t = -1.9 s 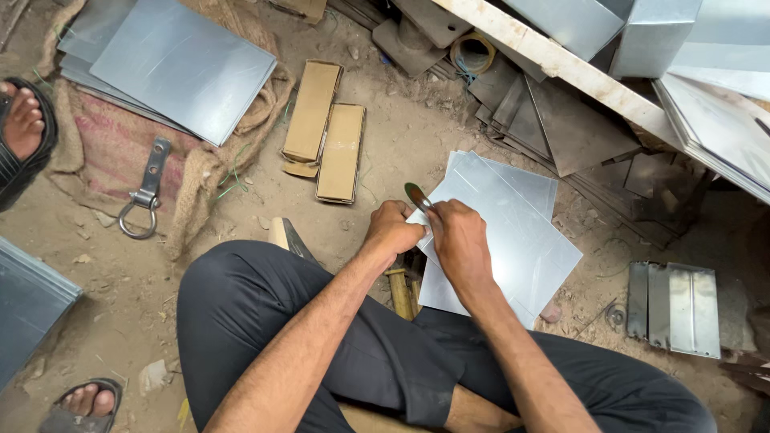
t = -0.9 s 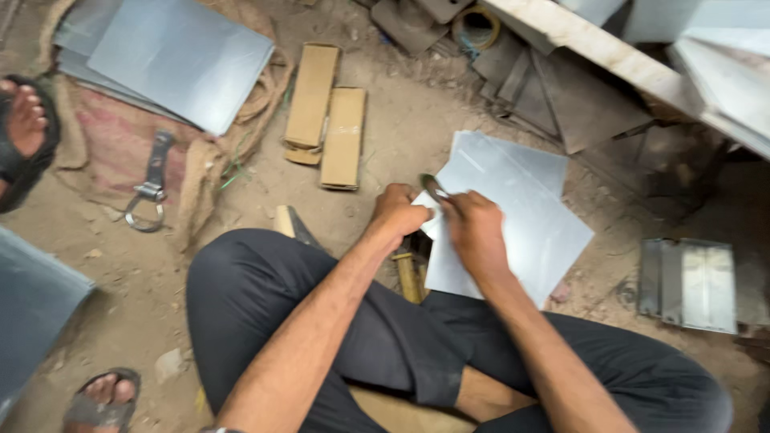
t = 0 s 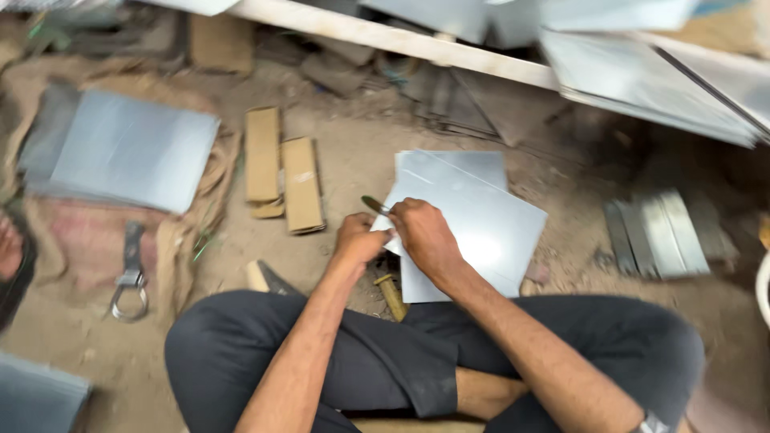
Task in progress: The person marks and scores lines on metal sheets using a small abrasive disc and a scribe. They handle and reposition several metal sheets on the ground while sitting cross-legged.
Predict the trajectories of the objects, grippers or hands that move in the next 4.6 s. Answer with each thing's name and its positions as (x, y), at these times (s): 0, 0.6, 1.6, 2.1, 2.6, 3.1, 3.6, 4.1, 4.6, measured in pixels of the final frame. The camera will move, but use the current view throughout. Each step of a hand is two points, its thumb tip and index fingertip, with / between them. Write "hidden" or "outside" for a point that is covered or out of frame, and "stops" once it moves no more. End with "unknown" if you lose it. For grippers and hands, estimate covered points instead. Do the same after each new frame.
green and orange abrasive disc piece: (378, 207) (536, 184) (459, 224) stops
small square metal template: (383, 226) (340, 189) (284, 174) (294, 176) (303, 178) (346, 241) (264, 284) outside hidden
rectangular galvanized metal sheet: (461, 229) (433, 202) (364, 202) (327, 267) (434, 145) (415, 175) (357, 221) outside outside
left hand: (390, 232)/(382, 229) (349, 189)/(349, 184) (281, 176)/(298, 166) (267, 189)/(281, 176) (295, 192)/(298, 185) (332, 245)/(344, 241) (259, 273)/(260, 253) outside outside
right hand: (393, 219)/(395, 219) (547, 201)/(561, 184) (442, 269)/(435, 241) (426, 279)/(403, 259) (469, 220)/(476, 215) (477, 235)/(466, 218) (436, 291)/(430, 241) (453, 248)/(456, 204) (445, 246)/(457, 198)

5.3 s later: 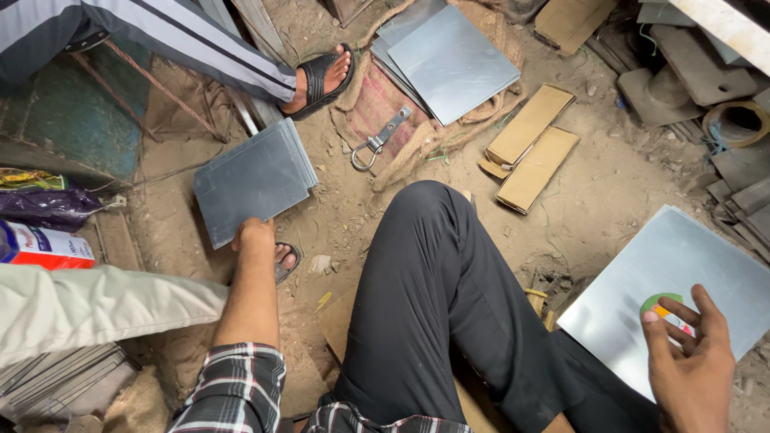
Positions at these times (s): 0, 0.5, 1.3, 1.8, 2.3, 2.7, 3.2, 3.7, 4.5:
green and orange abrasive disc piece: (665, 318) (665, 318) (732, 370) (737, 364) (710, 366) (634, 323) (610, 329) (606, 332) (668, 337)
small square metal template: hidden hidden (534, 169) (543, 243) (597, 273) (577, 245) (570, 228) (577, 234) (576, 246)
rectangular galvanized metal sheet: (251, 184) (255, 178) hidden hidden hidden (279, 172) stops
rectangular galvanized metal sheet: (674, 307) (674, 307) (674, 307) (674, 307) (674, 307) (677, 305) (674, 287) (681, 286) (685, 266)
left hand: (263, 218)/(263, 229) (260, 208)/(255, 211) (543, 170)/(545, 133) (560, 249)/(569, 237) (607, 296)/(617, 281) (599, 270)/(594, 248) (592, 237)/(580, 219) (601, 245)/(584, 222) (581, 256)/(587, 245)
right hand: (646, 317)/(698, 293) (654, 320)/(705, 298) (721, 389)/(767, 381) outside (735, 381)/(723, 351) (646, 323)/(666, 320) (616, 324)/(627, 321) (614, 337)/(623, 333) (695, 355)/(711, 345)

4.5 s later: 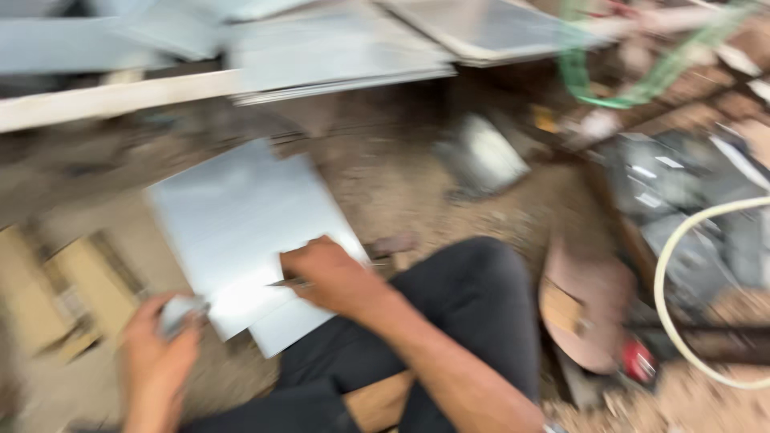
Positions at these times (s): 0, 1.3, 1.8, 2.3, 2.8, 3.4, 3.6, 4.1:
green and orange abrasive disc piece: (286, 283) (279, 285) (266, 258) (290, 252) (280, 248) stops
small square metal template: (180, 314) (183, 317) (195, 312) (201, 311) (221, 312) (226, 314) stops
left hand: (193, 314)/(187, 300) (184, 315)/(176, 308) (180, 308)/(175, 299) (186, 320)/(171, 307) (211, 323)/(197, 313) (212, 320)/(203, 320) stops
right hand: (292, 289)/(286, 276) (285, 287)/(289, 281) (280, 269)/(286, 261) (280, 251)/(274, 246) (275, 257)/(283, 243) stops

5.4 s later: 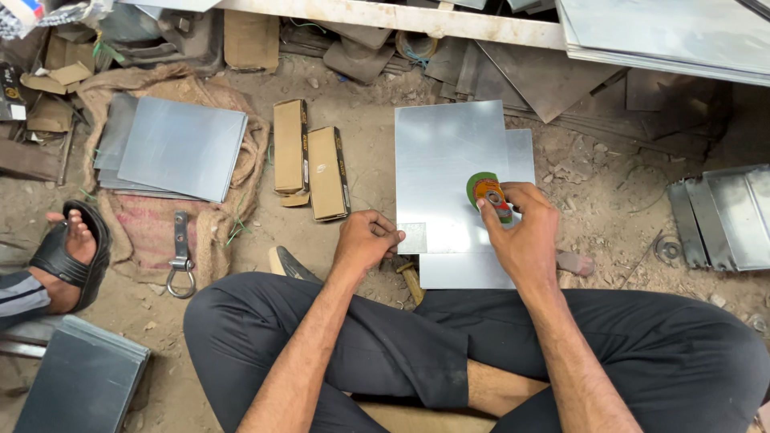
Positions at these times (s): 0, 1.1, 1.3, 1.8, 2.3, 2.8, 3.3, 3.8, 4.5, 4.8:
green and orange abrasive disc piece: (488, 196) (491, 194) (489, 195) (504, 190) (495, 188) (500, 186) (501, 192) (486, 194) (451, 234) (454, 248)
small square metal template: (411, 238) (411, 237) (411, 237) (418, 235) (409, 239) (415, 233) (420, 235) (422, 238) (426, 242) (427, 243)
left hand: (401, 233)/(394, 231) (390, 218)/(387, 224) (388, 210)/(391, 227) (407, 226)/(401, 227) (396, 241)/(383, 233) (403, 230)/(397, 221) (400, 215)/(400, 217) (424, 240)/(407, 230) (431, 243)/(418, 228) (431, 243)/(419, 229)
right hand: (483, 202)/(492, 191) (483, 200)/(494, 189) (483, 199)/(494, 189) (498, 196)/(509, 186) (492, 200)/(501, 188) (492, 196)/(503, 184) (494, 198)/(506, 188) (479, 201)/(493, 196) (440, 238)/(453, 250) (442, 252)/(454, 261)

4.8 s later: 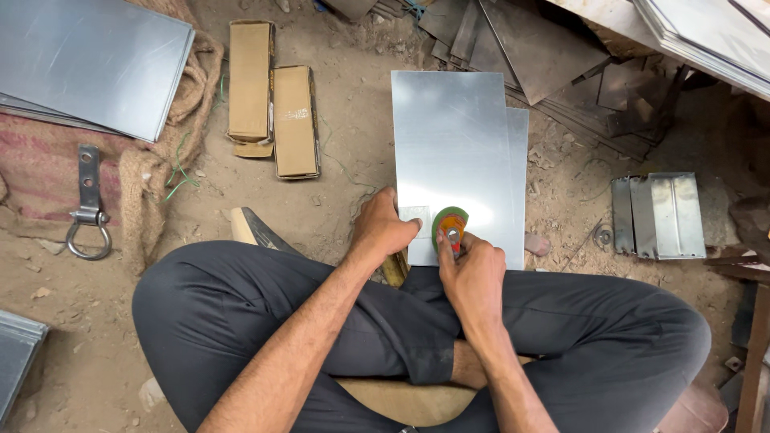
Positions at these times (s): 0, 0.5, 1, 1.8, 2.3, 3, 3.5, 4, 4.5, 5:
green and orange abrasive disc piece: (451, 231) (448, 228) (447, 209) (447, 203) (444, 198) (510, 171) (519, 185) (523, 182) (529, 182) (531, 182)
small square metal template: (415, 221) (415, 222) (413, 222) (415, 218) (414, 221) (397, 203) (397, 206) (401, 217) (385, 193) (388, 192)
rectangular galvanized metal sheet: (451, 154) (451, 154) (451, 154) (451, 154) (451, 154) (442, 140) (447, 149) (467, 179) (459, 173) (461, 174)
left hand: (419, 221)/(405, 204) (419, 223)/(403, 209) (418, 223)/(402, 210) (419, 219)/(403, 202) (418, 220)/(403, 204) (400, 203)/(385, 186) (399, 207)/(390, 185) (401, 219)/(398, 200) (380, 195)/(364, 184) (377, 198)/(369, 186)
right hand: (440, 235)/(448, 245) (439, 229)/(448, 245) (438, 214)/(447, 231) (438, 209)/(450, 229) (436, 203)/(446, 220) (497, 177)/(501, 179) (506, 189)/(505, 194) (508, 186)/(512, 197) (514, 184)/(517, 194) (517, 184)/(519, 190)

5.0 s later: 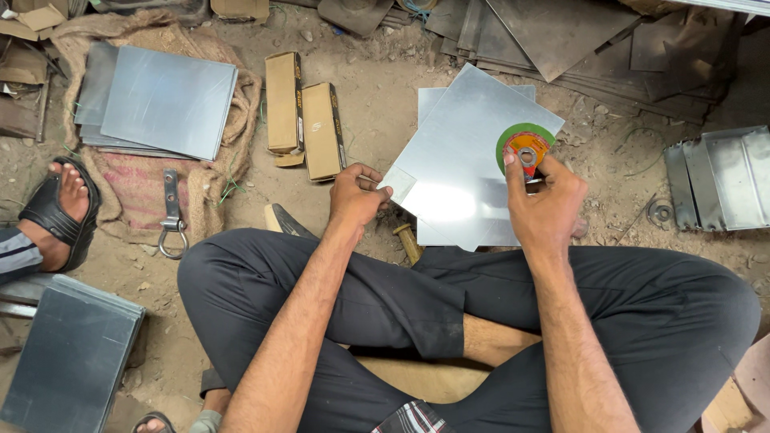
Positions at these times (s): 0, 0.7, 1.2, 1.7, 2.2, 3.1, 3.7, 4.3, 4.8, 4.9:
green and orange abrasive disc piece: (526, 153) (510, 159) (460, 171) (403, 163) (387, 155) (396, 165) (393, 163) (471, 158) (514, 151) (520, 152)
small square metal template: (397, 183) (396, 184) (391, 184) (393, 180) (391, 178) (394, 179) (387, 174) (369, 160) (365, 175) (363, 173)
left hand: (389, 190)/(380, 180) (379, 178)/(380, 173) (394, 183)/(385, 179) (393, 183)/(386, 181) (398, 182)/(392, 181) (390, 180)/(383, 176) (393, 176)/(387, 177) (371, 161)/(364, 157) (361, 170)/(361, 167) (359, 170)/(351, 166)
right hand: (510, 156)/(516, 163) (496, 162)/(502, 164) (458, 186)/(468, 180) (403, 178)/(410, 171) (396, 169)/(402, 167) (397, 179)/(398, 172) (397, 173)/(402, 171) (466, 178)/(479, 166) (515, 168)/(536, 147) (520, 169)/(541, 167)

